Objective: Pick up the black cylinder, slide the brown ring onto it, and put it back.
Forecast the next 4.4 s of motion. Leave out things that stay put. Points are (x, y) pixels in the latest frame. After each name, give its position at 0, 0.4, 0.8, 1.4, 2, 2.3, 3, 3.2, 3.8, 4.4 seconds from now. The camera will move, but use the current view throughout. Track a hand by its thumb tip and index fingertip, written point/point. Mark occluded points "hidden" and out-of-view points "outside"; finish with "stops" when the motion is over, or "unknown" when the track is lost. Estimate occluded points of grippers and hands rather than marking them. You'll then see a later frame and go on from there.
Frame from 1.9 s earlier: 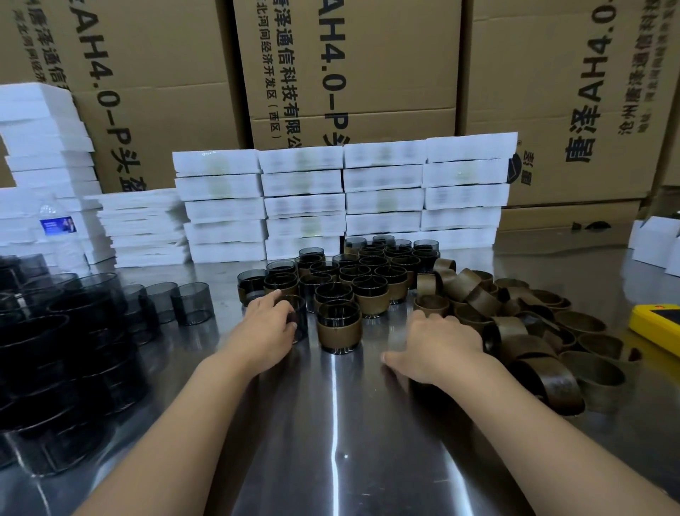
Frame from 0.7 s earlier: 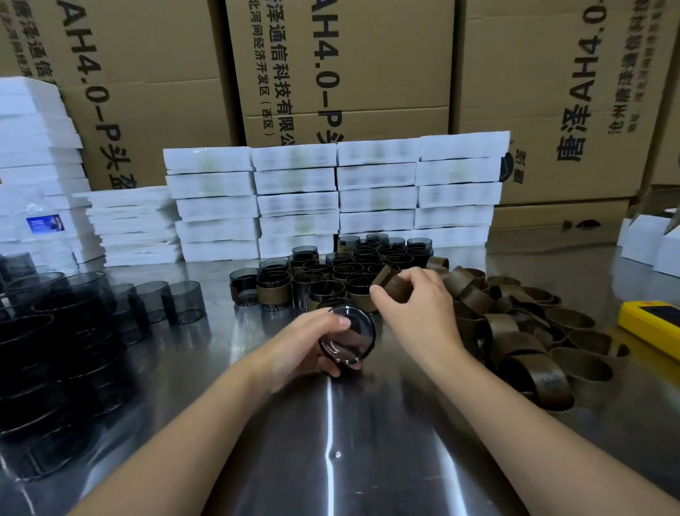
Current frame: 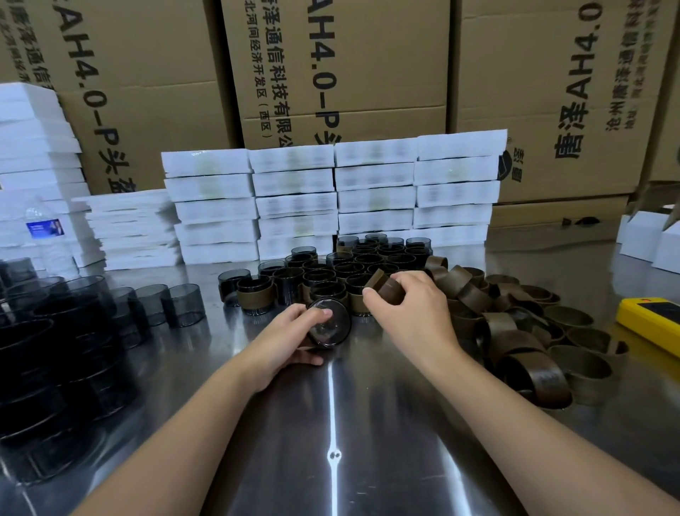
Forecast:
smoky black glass cylinder: (327, 322) (326, 309) (326, 317) (327, 326) (327, 324) (325, 318) (333, 310) (335, 310) (337, 311) (339, 318)
brown ring sleeve: (385, 287) (375, 290) (355, 293) (348, 306) (340, 306) (331, 295) (329, 305) (330, 306) (333, 308) (339, 322)
left hand: (332, 313)/(331, 319) (328, 301)/(341, 305) (333, 294)/(347, 298) (328, 288)/(353, 296) (336, 304)/(344, 307) (331, 293)/(338, 296) (326, 313)/(333, 286) (332, 317)/(336, 288) (330, 311)/(340, 288) (328, 292)/(356, 307)
right hand: (367, 288)/(381, 296) (353, 294)/(380, 294) (327, 319)/(354, 263) (328, 337)/(342, 267) (331, 342)/(330, 272) (344, 294)/(352, 271) (351, 310)/(348, 288) (354, 310)/(351, 291) (352, 308)/(357, 288) (356, 278)/(340, 309)

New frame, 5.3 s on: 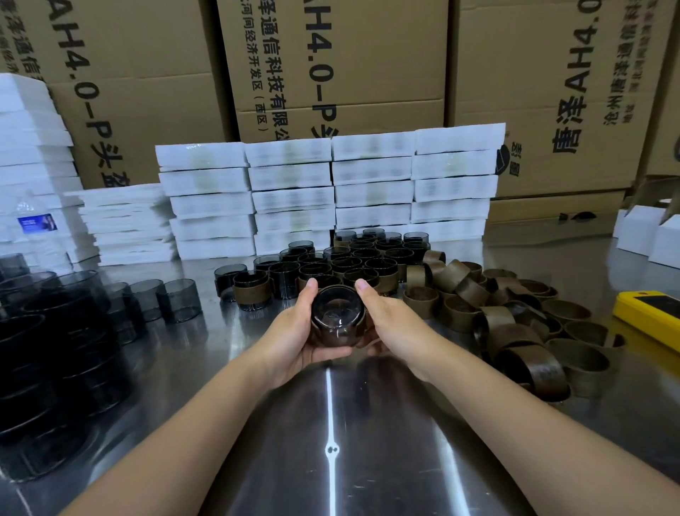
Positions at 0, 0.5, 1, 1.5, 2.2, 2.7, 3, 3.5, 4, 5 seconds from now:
smoky black glass cylinder: (338, 313) (338, 312) (346, 322) (315, 312) (283, 288) stops
brown ring sleeve: (338, 321) (338, 320) (337, 317) (316, 319) (282, 298) stops
smoky black glass cylinder: hidden hidden hidden hidden hidden hidden hidden hidden (319, 325) (291, 314)
left hand: (317, 276)/(351, 299) (316, 274)/(352, 295) (347, 301)/(338, 295) (331, 328)/(308, 294) (289, 311)/(256, 288) (236, 310)/(203, 317) (231, 326)/(197, 329) (348, 340)/(343, 276) (335, 337)/(344, 298) (307, 325)/(287, 296)
right hand: (356, 274)/(337, 311) (357, 276)/(339, 313) (367, 288)/(356, 307) (368, 290)/(360, 304) (365, 294)/(361, 310) (360, 295)/(359, 313) (361, 297)/(355, 317) (385, 307)/(401, 285) (381, 319)/(395, 290) (361, 302)/(364, 288)

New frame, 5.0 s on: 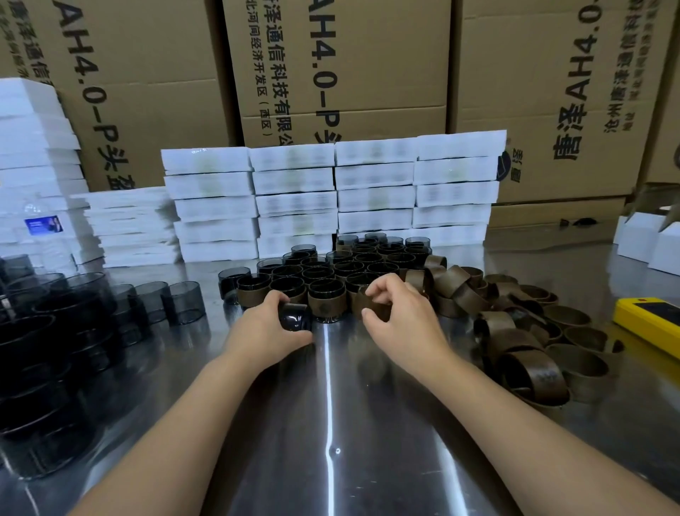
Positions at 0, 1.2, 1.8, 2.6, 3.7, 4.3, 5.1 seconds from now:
smoky black glass cylinder: (294, 317) (324, 317) (329, 323) (338, 308) (344, 314) stops
brown ring sleeve: (372, 305) (360, 272) (340, 298) (336, 303) (344, 312) (344, 321) (344, 324)
left hand: (310, 329)/(290, 299) (328, 297)/(337, 299) (335, 291)/(344, 302) (338, 314)/(334, 289) (334, 311)/(362, 305) (330, 278)/(363, 298) (323, 277)/(358, 302)
right hand: (363, 306)/(366, 292) (360, 287)/(363, 291) (338, 320)/(348, 316) (353, 303)/(355, 287) (352, 278)/(331, 303) (363, 278)/(353, 310) (358, 278)/(342, 296)

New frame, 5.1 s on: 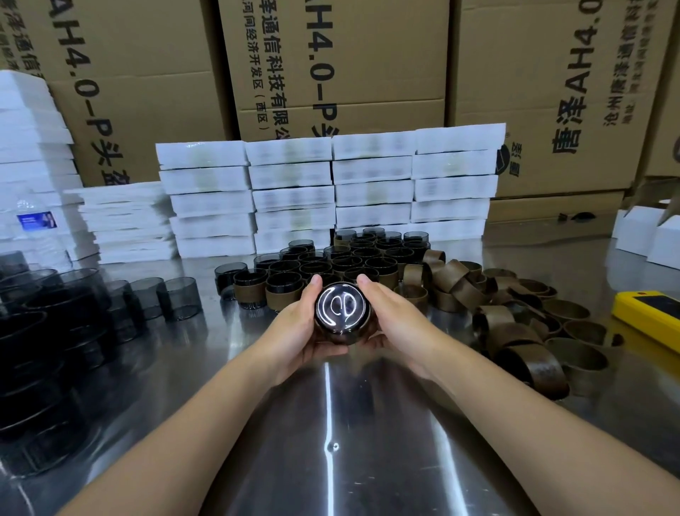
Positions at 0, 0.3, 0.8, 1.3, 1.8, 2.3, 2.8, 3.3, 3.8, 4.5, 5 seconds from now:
smoky black glass cylinder: (342, 311) (341, 311) (338, 310) (374, 311) (377, 315) (376, 317) (376, 317) (379, 309) (353, 305) (360, 304) (360, 304)
brown ring sleeve: (342, 319) (341, 319) (339, 313) (375, 307) (378, 311) (378, 311) (378, 312) (380, 308) (351, 313) (361, 315) (361, 315)
smoky black glass cylinder: hidden hidden hidden hidden (71, 303) (80, 294) (124, 287) (260, 285) (283, 276) (308, 290) (323, 304)
left hand: (320, 272)/(356, 297) (322, 272)/(356, 297) (322, 275)/(350, 296) (211, 273)/(182, 255) (186, 284)/(131, 285) (181, 287)/(122, 290) (207, 295)/(162, 294) (275, 311)/(253, 278) (304, 284)/(275, 256) (301, 275)/(316, 283) (319, 288)/(339, 299)
right hand: (356, 272)/(340, 291) (355, 274)/(340, 288) (352, 278)/(342, 284) (365, 287)/(383, 281) (366, 289)/(383, 287) (367, 288)/(384, 289) (369, 286)/(386, 287) (372, 287)/(385, 291) (372, 314)/(353, 295) (409, 298)/(451, 276) (414, 294)/(437, 273)

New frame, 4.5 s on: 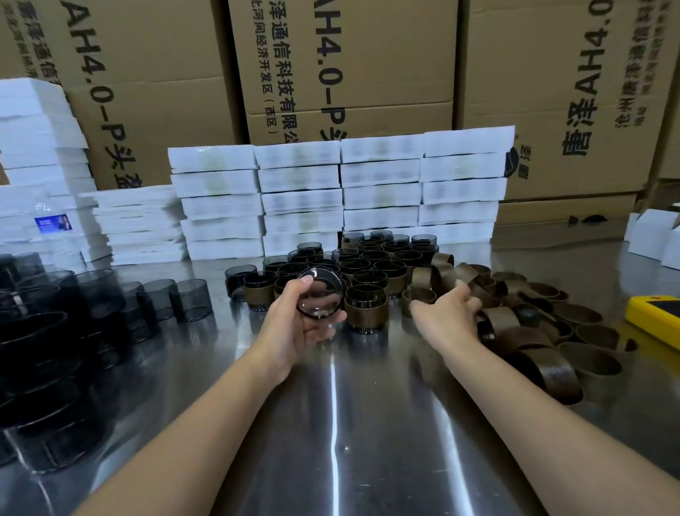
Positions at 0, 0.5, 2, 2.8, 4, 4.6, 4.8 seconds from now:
smoky black glass cylinder: (319, 293) (333, 307) (337, 309) (330, 311) (347, 319) stops
brown ring sleeve: hidden hidden (398, 311) (374, 287) (383, 285) (392, 280) (378, 286)
left hand: (311, 277)/(326, 286) (329, 290)/(349, 302) (336, 293)/(355, 305) (326, 286)/(349, 294) (335, 300)/(365, 309) (339, 301)/(365, 309) (343, 301)/(364, 307)
right hand: (418, 301)/(461, 280) (423, 297)/(446, 276) (403, 298)/(394, 280) (376, 292)/(399, 282) (391, 282)/(388, 270) (395, 276)/(403, 269) (386, 282)/(385, 272)

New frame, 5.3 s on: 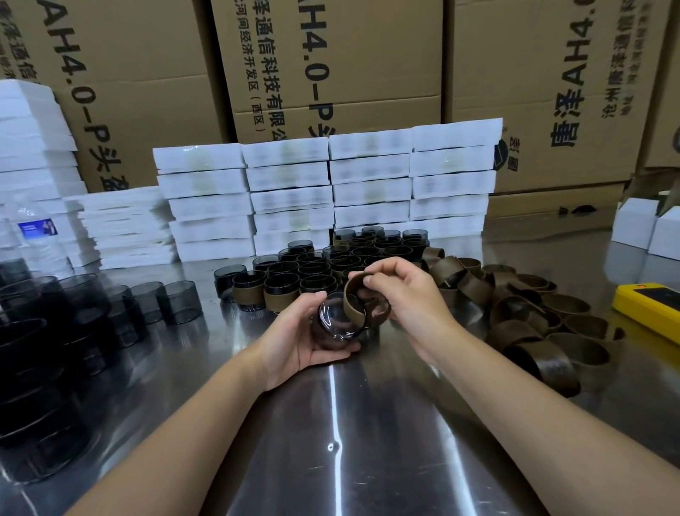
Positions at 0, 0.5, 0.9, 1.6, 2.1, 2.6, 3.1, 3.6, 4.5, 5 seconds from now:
smoky black glass cylinder: (338, 320) (340, 322) (328, 315) (339, 313) (335, 311) (345, 308) (367, 320) (341, 305) (341, 312) (308, 296)
brown ring sleeve: (365, 299) (348, 309) (329, 295) (337, 308) (332, 308) (343, 313) (362, 321) (341, 312) (342, 318) (293, 293)
left hand: (332, 292)/(358, 306) (341, 302)/(354, 300) (320, 291)/(346, 295) (331, 314)/(344, 293) (328, 304)/(347, 301) (336, 300)/(356, 296) (352, 317)/(370, 286) (323, 279)/(355, 300) (323, 276)/(355, 301) (294, 272)/(276, 271)
right hand: (362, 279)/(364, 273) (340, 288)/(340, 277) (338, 288)/(344, 269) (356, 300)/(340, 282) (350, 290)/(343, 284) (348, 276)/(338, 305) (357, 286)/(346, 296) (354, 265)/(339, 298) (353, 271)/(341, 302) (365, 280)/(359, 286)

